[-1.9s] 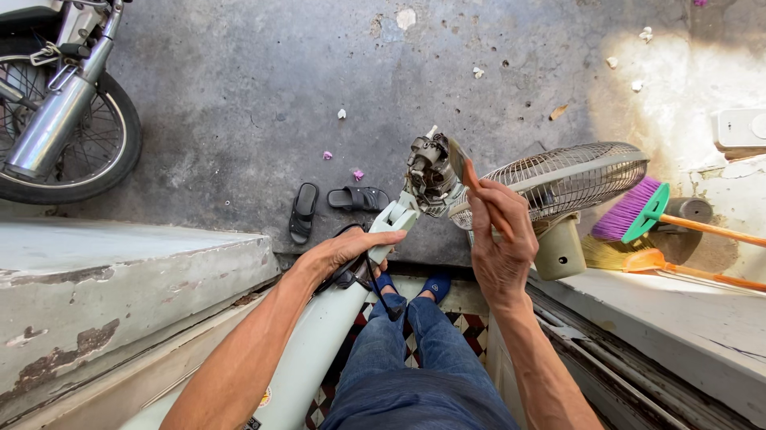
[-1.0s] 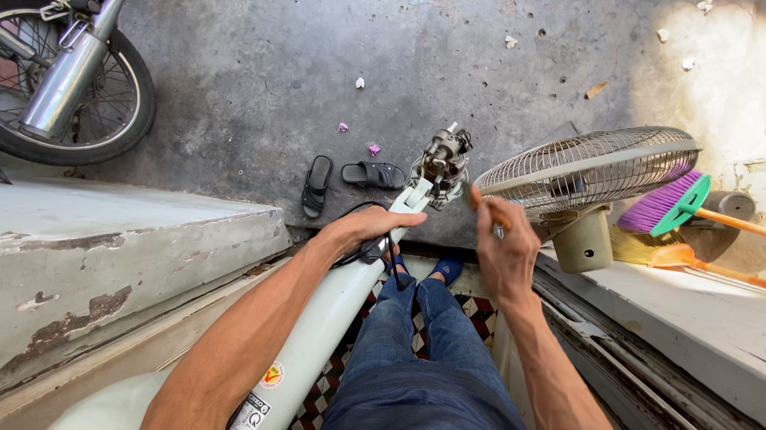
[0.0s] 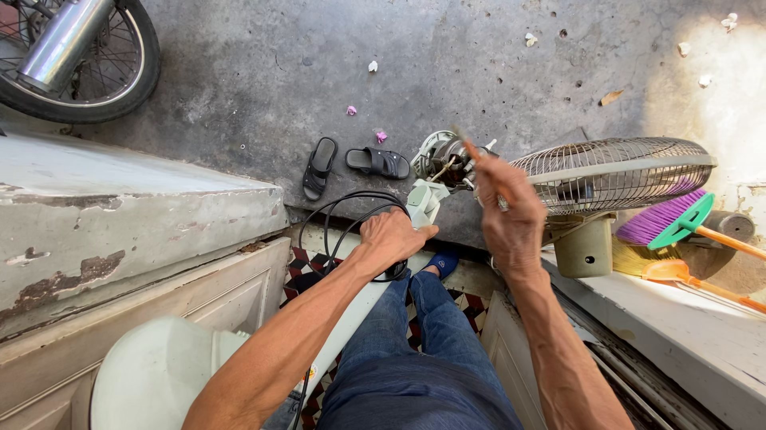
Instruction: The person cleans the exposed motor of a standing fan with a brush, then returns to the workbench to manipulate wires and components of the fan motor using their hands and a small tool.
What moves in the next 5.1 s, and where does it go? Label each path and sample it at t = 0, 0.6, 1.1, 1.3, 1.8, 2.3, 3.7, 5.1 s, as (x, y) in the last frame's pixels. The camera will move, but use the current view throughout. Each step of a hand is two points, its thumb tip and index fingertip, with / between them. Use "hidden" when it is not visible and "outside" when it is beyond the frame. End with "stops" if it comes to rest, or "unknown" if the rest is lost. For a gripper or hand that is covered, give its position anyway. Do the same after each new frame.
pale green standing fan with exposed motor: (356, 305) (326, 292) (326, 297) (328, 294) (324, 287) (304, 295) (295, 294) (328, 274)
paintbrush with orange handle: (475, 155) (466, 151) (453, 156) (457, 156) (467, 156) (475, 156) (542, 156) (487, 163)
crumpled white tissue: hidden (442, 136) (436, 155) (435, 163) (430, 181) hidden hidden hidden
left hand: (435, 232)/(401, 231) (431, 243)/(399, 226) (427, 253)/(400, 232) (430, 254)/(406, 234) (412, 252)/(409, 243) (402, 268)/(377, 239) (399, 234)/(366, 253) (367, 187)/(371, 235)
right hand: (479, 178)/(478, 170) (462, 146)/(462, 147) (449, 163)/(447, 161) (411, 167)/(424, 172) (426, 118)/(422, 121) (489, 158)/(488, 150) (555, 175)/(554, 171) (502, 165)/(500, 166)

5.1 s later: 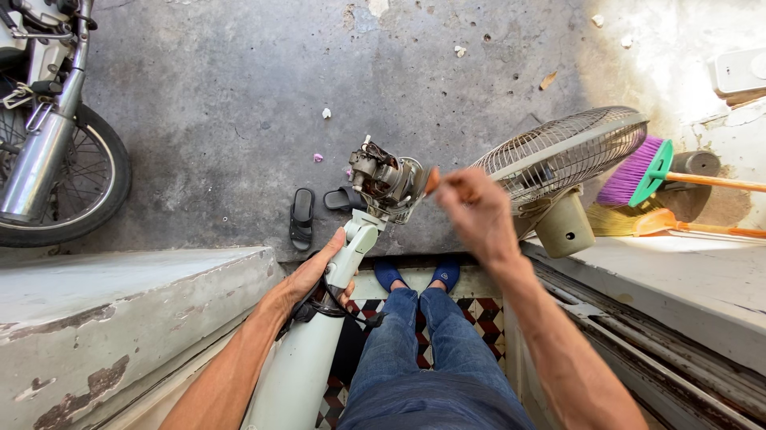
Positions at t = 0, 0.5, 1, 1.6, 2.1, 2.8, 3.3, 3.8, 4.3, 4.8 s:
pale green standing fan with exposed motor: (321, 322) (329, 340) (331, 363) (344, 347) (338, 320) (320, 317) (324, 329) (329, 334) (338, 340) (339, 338)
paintbrush with orange handle: (433, 180) (396, 235) (421, 246) (445, 232) (461, 206) (466, 228) (450, 243) (494, 195) (502, 240) (471, 242)
left hand: (336, 231)/(353, 273) (344, 243)/(365, 283) (369, 308)/(363, 314) (379, 323)/(371, 302) (379, 315)/(360, 292) (382, 308)/(364, 289) (388, 309)/(364, 286) (397, 307)/(374, 287) (413, 300)/(381, 276) (411, 296)/(382, 278)
right hand: (446, 179)/(445, 179) (399, 237)/(399, 230) (435, 251)/(431, 242) (481, 235)/(474, 223) (495, 211)/(487, 202) (493, 239)/(486, 224) (479, 252)/(471, 236) (489, 188)/(498, 183) (510, 247)/(514, 234) (482, 241)/(481, 234)

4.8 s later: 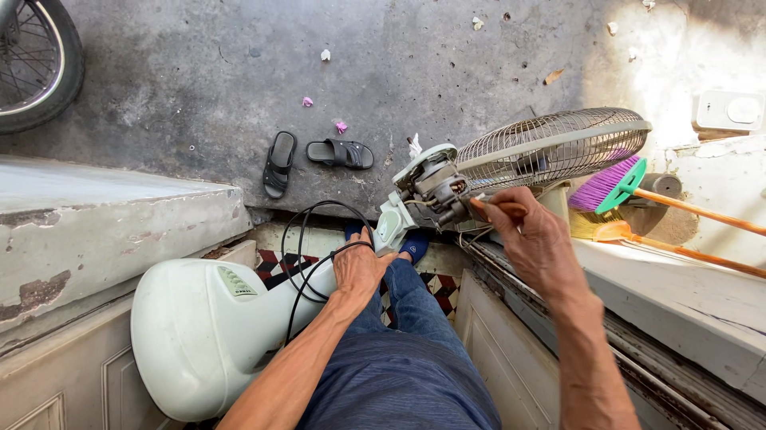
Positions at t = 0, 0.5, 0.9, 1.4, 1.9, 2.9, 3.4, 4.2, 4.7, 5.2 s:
pale green standing fan with exposed motor: (315, 287) (302, 275) (319, 274) (308, 276) (297, 276) (312, 297) (312, 298) (306, 290) stops
paintbrush with orange handle: (485, 208) (537, 198) (540, 197) (516, 195) (518, 194) (425, 224) (417, 224) (435, 203) (446, 176) (482, 153)
left hand: (395, 257)/(368, 234) (383, 269)/(356, 236) (388, 255)/(371, 240) (381, 266)/(363, 240) (374, 257)/(358, 236) (363, 224)/(357, 254) (363, 224)/(354, 252) (347, 219)/(343, 238) (349, 220)/(345, 240) (351, 221)/(345, 245)
right hand: (497, 209)/(497, 202) (582, 191)/(582, 187) (591, 175)/(593, 168) (558, 168)/(562, 162) (548, 184)/(555, 182) (426, 254)/(426, 238) (413, 254)/(412, 236) (454, 211)/(451, 203) (456, 173)/(455, 169) (486, 162)/(484, 160)

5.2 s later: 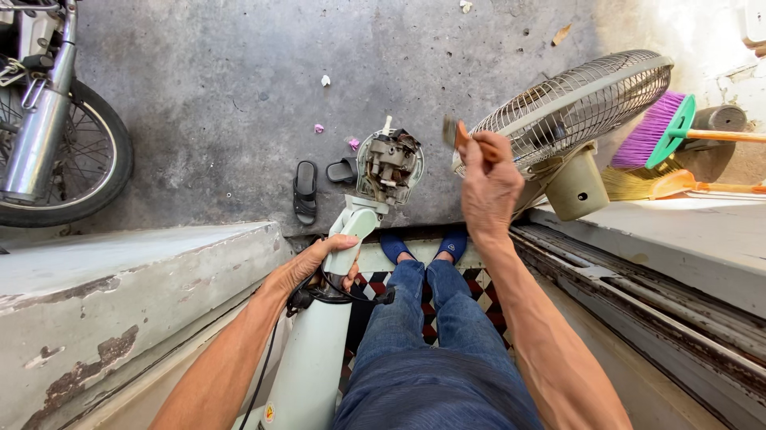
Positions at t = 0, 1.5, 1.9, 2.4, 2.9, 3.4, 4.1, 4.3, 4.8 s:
pale green standing fan with exposed motor: (323, 313) (336, 308) (325, 292) (328, 303) (335, 305) (330, 290) (345, 307) (336, 301) (339, 279)
paintbrush with orange handle: (464, 141) (409, 142) (407, 170) (473, 206) (419, 207) (426, 204) (454, 221) (461, 226) (414, 191)
crumpled white tissue: hidden (387, 138) (390, 133) hidden hidden hidden hidden hidden (394, 116)
left hand: (352, 238)/(354, 261) (393, 242)/(371, 256) (400, 244)/(372, 240) (377, 239)/(367, 252) (389, 241)/(387, 249) (374, 221)/(372, 239) (405, 244)/(398, 253) (399, 237)/(387, 239) (403, 238)/(380, 220)
right hand: (470, 150)/(469, 148) (423, 157)/(421, 146) (392, 168)/(392, 158) (516, 217)/(514, 211) (443, 222)/(440, 214) (436, 230)/(434, 209) (404, 236)/(396, 232) (446, 240)/(439, 241) (422, 202)/(423, 205)

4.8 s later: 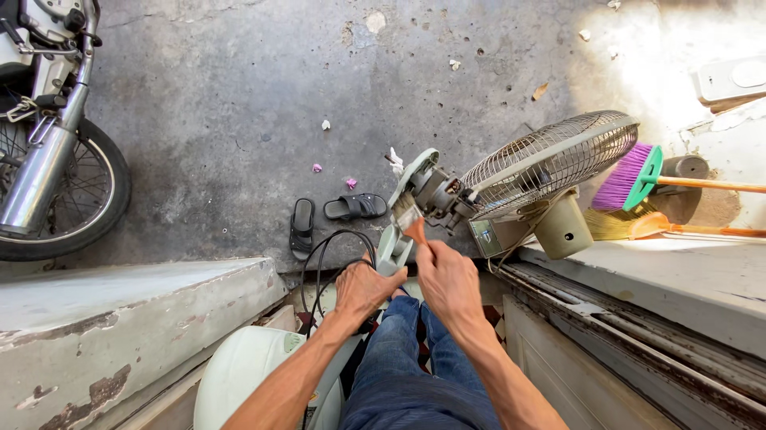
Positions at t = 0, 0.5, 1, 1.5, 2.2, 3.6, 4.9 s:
pale green standing fan with exposed motor: (341, 313) (322, 322) (315, 332) (319, 341) (325, 349) outside outside
paintbrush with orange handle: (415, 228) (480, 150) (401, 170) (452, 146) (469, 197) (425, 222) outside
crumpled white tissue: (395, 160) (391, 181) (418, 219) (441, 196) (459, 234) (428, 265) outside
left hand: (403, 272)/(381, 256) (392, 293)/(367, 274) (391, 324)/(365, 292) (396, 333)/(367, 294) (397, 321)/(375, 298) (367, 372)/(337, 365) outside
right hand: (423, 239)/(424, 242) (487, 171)/(481, 181) (418, 190)/(422, 196) (447, 181)/(443, 181) (467, 228)/(463, 222) (422, 251)/(415, 246) outside

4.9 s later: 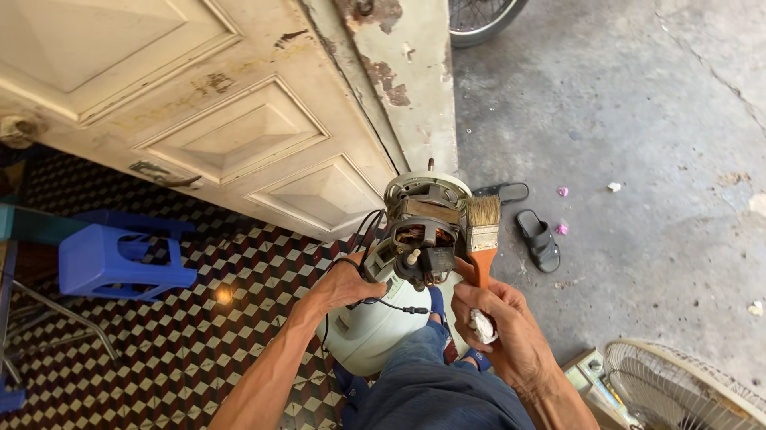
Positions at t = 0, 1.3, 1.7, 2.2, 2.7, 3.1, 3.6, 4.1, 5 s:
pale green standing fan with exposed motor: (377, 299) outside outside outside outside outside outside outside outside
paintbrush with orange handle: (482, 248) (15, 347) outside outside outside outside outside outside outside
crumpled white tissue: (481, 325) (62, 366) outside outside outside outside outside outside outside
left hand: (385, 289)/(389, 258) outside outside outside outside outside outside outside outside
right hand: (464, 288)/(466, 304) (41, 367)/(39, 368) outside outside outside outside outside outside outside

